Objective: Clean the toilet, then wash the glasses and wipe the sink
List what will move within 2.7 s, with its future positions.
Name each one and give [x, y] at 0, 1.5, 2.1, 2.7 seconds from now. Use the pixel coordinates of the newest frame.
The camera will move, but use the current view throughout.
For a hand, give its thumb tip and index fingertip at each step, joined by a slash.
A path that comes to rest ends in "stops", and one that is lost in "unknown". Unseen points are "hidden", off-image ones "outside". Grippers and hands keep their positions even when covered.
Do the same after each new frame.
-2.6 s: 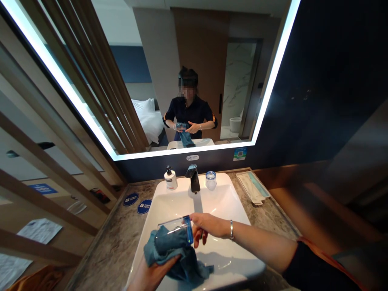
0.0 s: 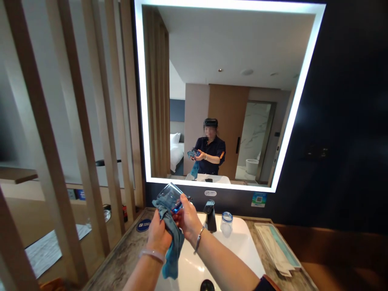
blue cleaning cloth: [172, 236] [168, 243] [169, 263] [163, 266]
clear blue-tinted glass: [169, 199] [182, 218] [176, 234] [173, 243]
left hand: [165, 206]/[169, 204] [176, 247]/[177, 229] [176, 247]/[189, 239] [173, 260]/[179, 248]
right hand: [183, 194]/[176, 205] [192, 202]/[184, 221] [183, 210]/[184, 231] [188, 241]/[179, 226]

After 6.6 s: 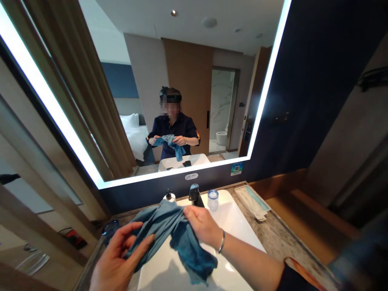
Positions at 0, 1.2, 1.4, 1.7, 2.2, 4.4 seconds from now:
blue cleaning cloth: [175, 236] [204, 282] [208, 289] [221, 271] [223, 263] outside
clear blue-tinted glass: [213, 200] [221, 200] [225, 205] [212, 232] [217, 252] [211, 277]
right hand: [182, 213]/[179, 226] [219, 203]/[218, 192] [226, 199]/[224, 197] [218, 207]/[209, 227] [206, 223]/[215, 258] [220, 266]/[206, 281]

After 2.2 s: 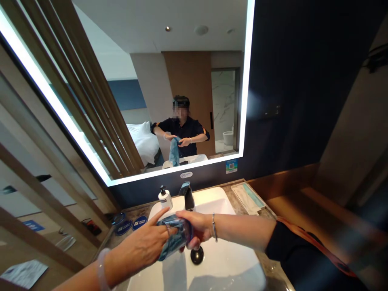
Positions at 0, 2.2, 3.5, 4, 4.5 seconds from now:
blue cleaning cloth: [172, 237] [168, 266] [157, 270] [166, 269] [168, 277]
clear blue-tinted glass: [176, 232] [170, 252] [168, 251] [170, 246] [171, 256]
left hand: [172, 241]/[172, 242] [154, 241]/[172, 242] [165, 262]/[162, 263] [176, 271]/[178, 263] [168, 267]/[175, 249]
right hand: [177, 211]/[177, 237] [177, 243]/[167, 254] [185, 232]/[177, 247] unknown

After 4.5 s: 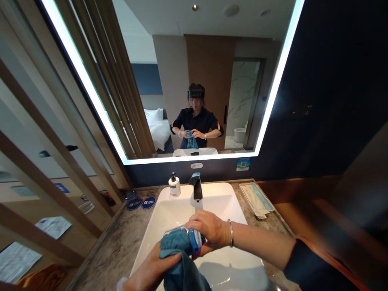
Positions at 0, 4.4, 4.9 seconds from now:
blue cleaning cloth: [180, 260] [159, 272] [155, 265]
clear blue-tinted glass: [184, 241] [163, 246] [164, 240]
left hand: [181, 250]/[187, 235] [150, 265]/[162, 251] [140, 251]/[155, 246]
right hand: [196, 271]/[184, 226] [175, 274]/[163, 228] [174, 260]/[169, 221]

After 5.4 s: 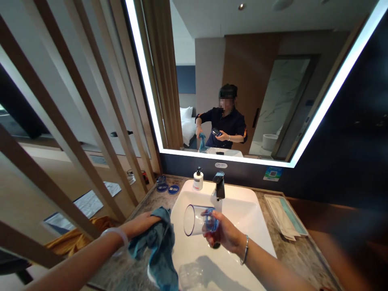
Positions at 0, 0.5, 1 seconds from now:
blue cleaning cloth: [158, 246] [183, 242] [193, 238]
clear blue-tinted glass: [200, 220] [196, 226] [194, 226]
left hand: [164, 218]/[164, 222] [179, 229]/[179, 233] [194, 239]/[203, 228]
right hand: [212, 211]/[203, 216] [205, 210]/[201, 234] [201, 206]/[200, 230]

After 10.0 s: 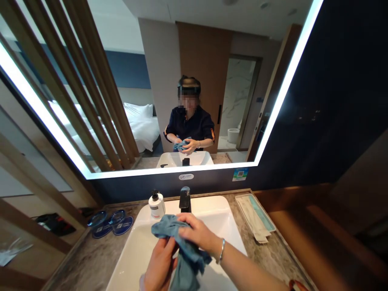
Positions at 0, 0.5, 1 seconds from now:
blue cleaning cloth: [183, 247] [184, 200] [185, 199]
right hand: [184, 231]/[181, 220] [198, 184]/[193, 179] [197, 191]/[193, 191]

